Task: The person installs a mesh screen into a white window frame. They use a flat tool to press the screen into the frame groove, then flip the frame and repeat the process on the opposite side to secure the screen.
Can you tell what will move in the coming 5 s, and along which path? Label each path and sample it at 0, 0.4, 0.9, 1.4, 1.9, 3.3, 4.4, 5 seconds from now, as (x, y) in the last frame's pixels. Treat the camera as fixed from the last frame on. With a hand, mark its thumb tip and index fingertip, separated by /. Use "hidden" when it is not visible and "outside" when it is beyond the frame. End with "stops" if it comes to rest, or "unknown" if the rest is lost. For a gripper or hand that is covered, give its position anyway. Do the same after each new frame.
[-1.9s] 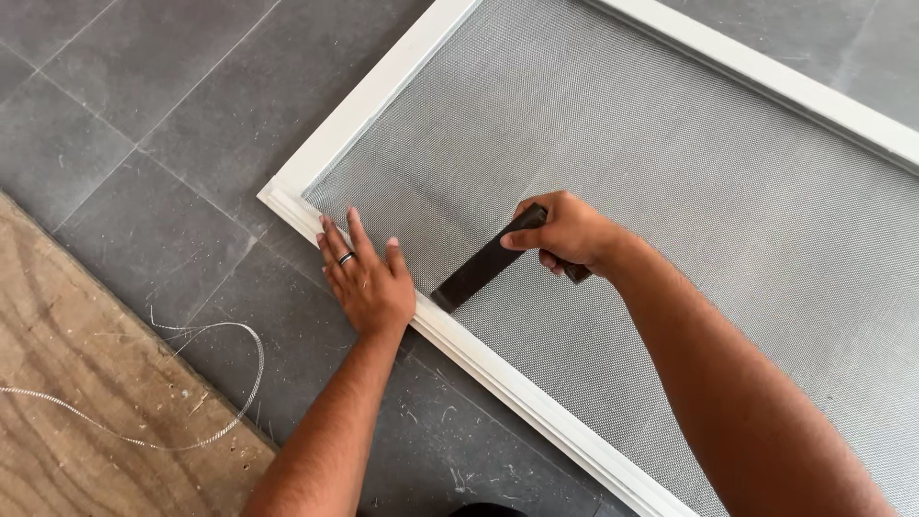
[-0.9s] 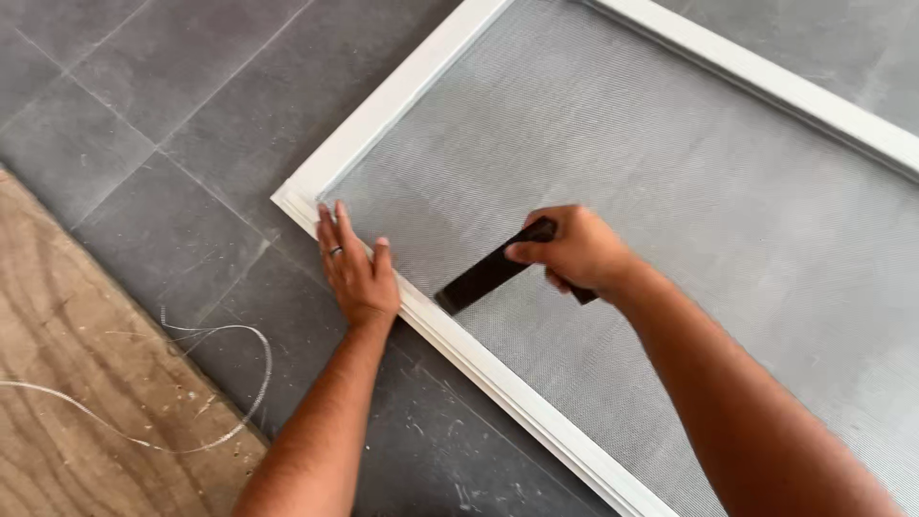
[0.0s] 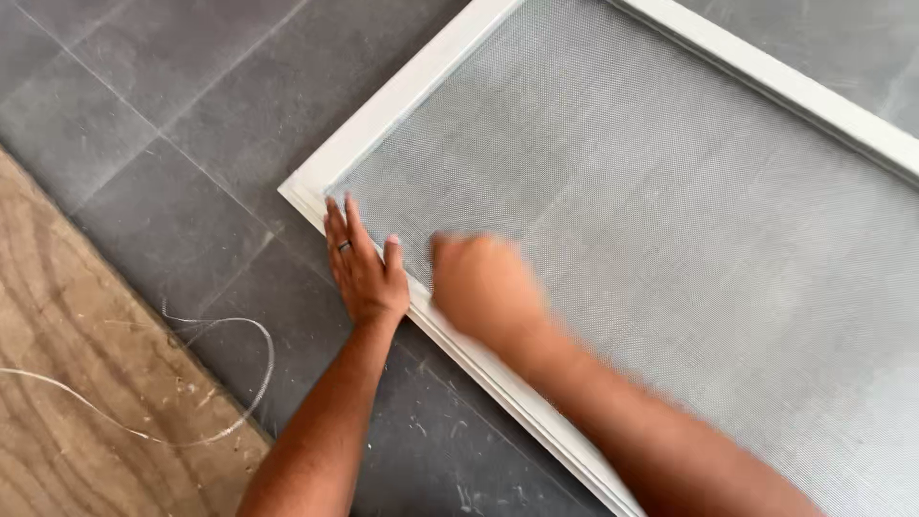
black L-shaped metal try square: (437, 247) (483, 241) (455, 231) (474, 228) (445, 210) (446, 196) (417, 158) (413, 151)
left hand: (396, 238)/(346, 202) (391, 234)/(334, 200) (387, 227)/(333, 198) (364, 220)/(327, 184) (365, 212)/(323, 180) (359, 202)/(316, 171) stops
right hand: (452, 255)/(454, 246) (508, 235)/(517, 238) (442, 233)/(461, 233) (493, 218)/(504, 216) (440, 201)/(456, 204) (452, 178)/(464, 176) (428, 147)/(436, 149) (425, 139)/(435, 139)

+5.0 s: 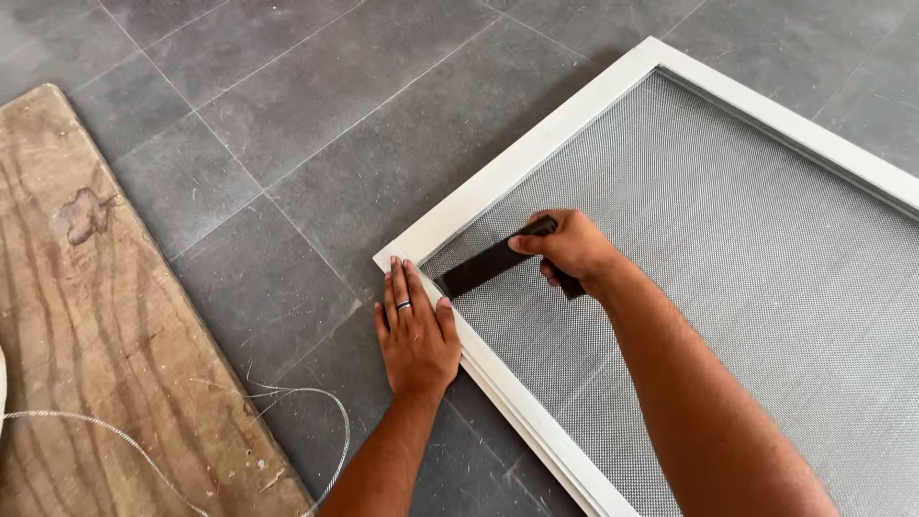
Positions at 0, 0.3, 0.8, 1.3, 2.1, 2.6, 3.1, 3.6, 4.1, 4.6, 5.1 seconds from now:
black L-shaped metal try square: (503, 256) (498, 252) (503, 254) (490, 235) (480, 261) (474, 279) (536, 340) (586, 438) (589, 434) stops
white window frame with mesh screen: (718, 316) (718, 316) (718, 316) (718, 316) (718, 316) (718, 316) (718, 316) (718, 316) (806, 403) stops
left hand: (442, 296)/(405, 263) (444, 294)/(405, 261) (446, 297)/(409, 262) (449, 298)/(411, 262) (443, 299)/(412, 261) (437, 296)/(404, 257) (433, 310)/(421, 274) (435, 307)/(425, 281) (412, 335)/(451, 302) (423, 318)/(452, 300) (424, 332)/(459, 306)
right hand: (516, 246)/(525, 246) (511, 239)/(520, 242) (518, 243)/(526, 247) (500, 217)/(508, 217) (432, 243)/(454, 234) (473, 277)/(494, 261) (549, 335)/(556, 330) (610, 441)/(609, 453) (607, 453)/(605, 452) (603, 452)/(600, 452) (608, 446)/(604, 446)

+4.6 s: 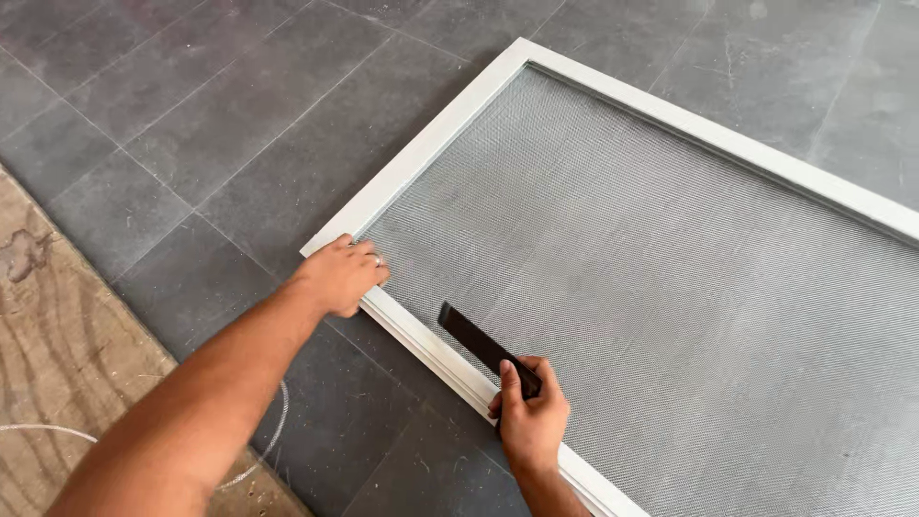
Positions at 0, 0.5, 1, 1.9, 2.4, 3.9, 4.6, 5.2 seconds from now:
black L-shaped metal try square: (492, 352) (493, 347) (496, 342) (506, 341) (501, 338) (516, 354) (507, 346) (435, 252)
white window frame with mesh screen: (653, 290) (653, 287) (651, 291) (667, 310) (658, 308) (664, 304) (652, 280) (575, 246)
left hand: (351, 296)/(375, 277) (355, 308)/(382, 280) (394, 347)/(414, 314) (412, 372)/(427, 333) (425, 381)/(448, 345) (342, 257)/(319, 235) (349, 254)/(318, 230) (337, 248)/(306, 243)
right hand: (507, 362)/(509, 365) (509, 356)/(511, 360) (512, 354)/(514, 357) (521, 351)/(523, 355) (518, 350)/(520, 353) (534, 366)/(537, 370) (527, 359)/(530, 363) (452, 251)/(460, 258)

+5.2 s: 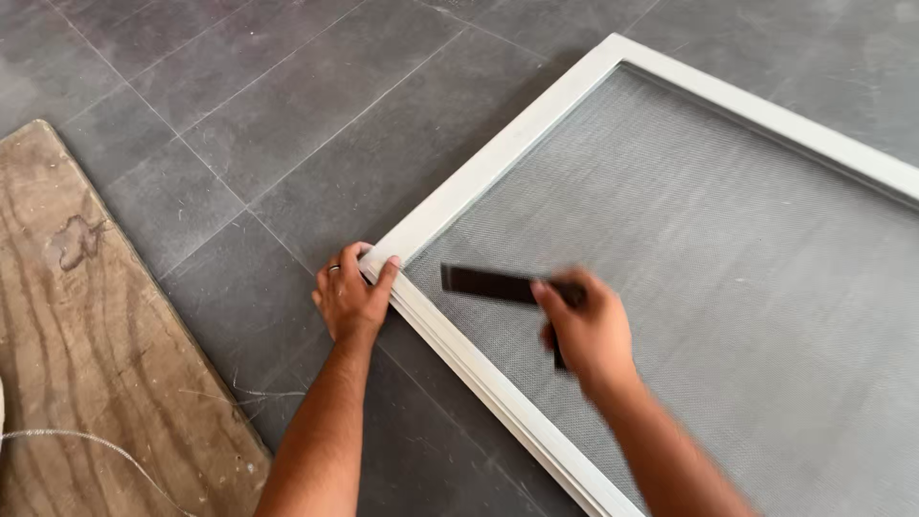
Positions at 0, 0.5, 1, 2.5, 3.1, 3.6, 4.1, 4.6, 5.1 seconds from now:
black L-shaped metal try square: (517, 287) (468, 256) (437, 241) (397, 240) (458, 255) (459, 254) (422, 250) (464, 283) (455, 295)
white window frame with mesh screen: (696, 309) (646, 277) stops
right hand: (539, 290)/(544, 297) (483, 248)/(490, 254) (441, 225)/(452, 230) (400, 214)/(418, 219) (474, 244)/(480, 245) (468, 231)/(477, 234) (425, 230)/(439, 232) (487, 285)/(487, 292) (478, 308)/(484, 312)

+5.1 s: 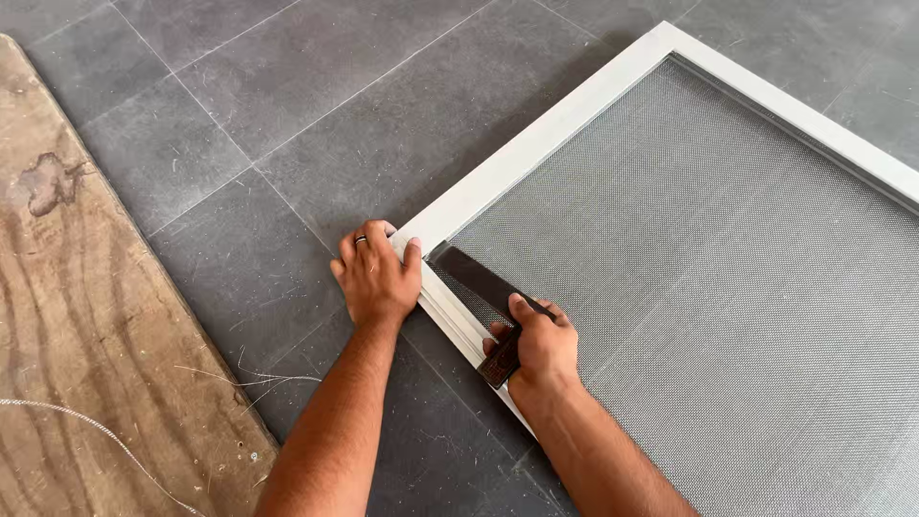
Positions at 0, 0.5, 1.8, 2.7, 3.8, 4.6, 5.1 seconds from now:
black L-shaped metal try square: (497, 289) (479, 289) (497, 229) (501, 344) (447, 499) (447, 499) hidden
white window frame with mesh screen: (725, 302) (725, 302) (725, 302) (725, 302) (725, 302) (815, 365) (903, 496)
left hand: (415, 243)/(386, 231) (412, 245)/(385, 230) (412, 238)/(386, 227) (402, 239)/(383, 230) (400, 241)/(382, 231) (403, 231)/(379, 219) (488, 301)/(479, 303)
right hand: (521, 305)/(526, 308) (483, 304)/(490, 306) (505, 216)/(514, 220) (527, 331)/(525, 336) (435, 269)/(427, 256) (591, 511)/(616, 452) outside

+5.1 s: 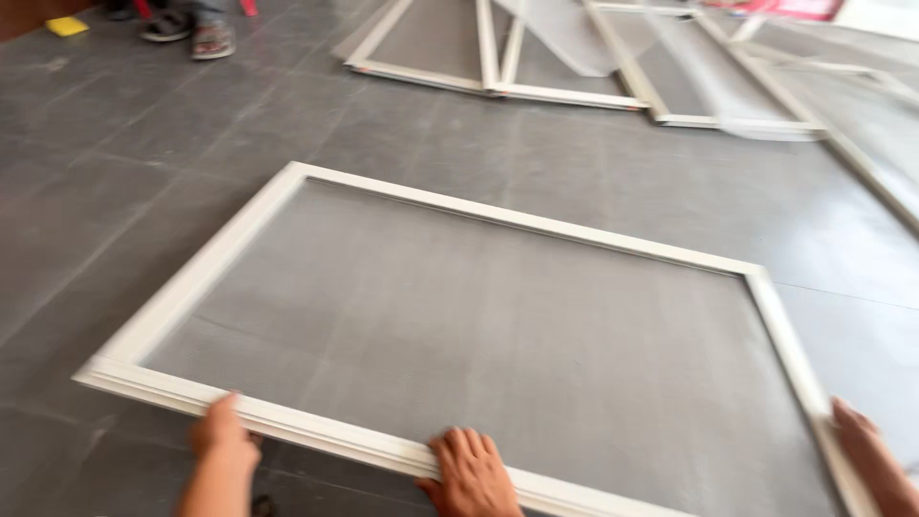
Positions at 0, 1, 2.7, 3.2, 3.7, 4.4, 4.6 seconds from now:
white window frame with mesh screen: (481, 345) outside hidden hidden hidden hidden hidden
left hand: (233, 388)/(234, 398) (743, 406)/(715, 360) unknown

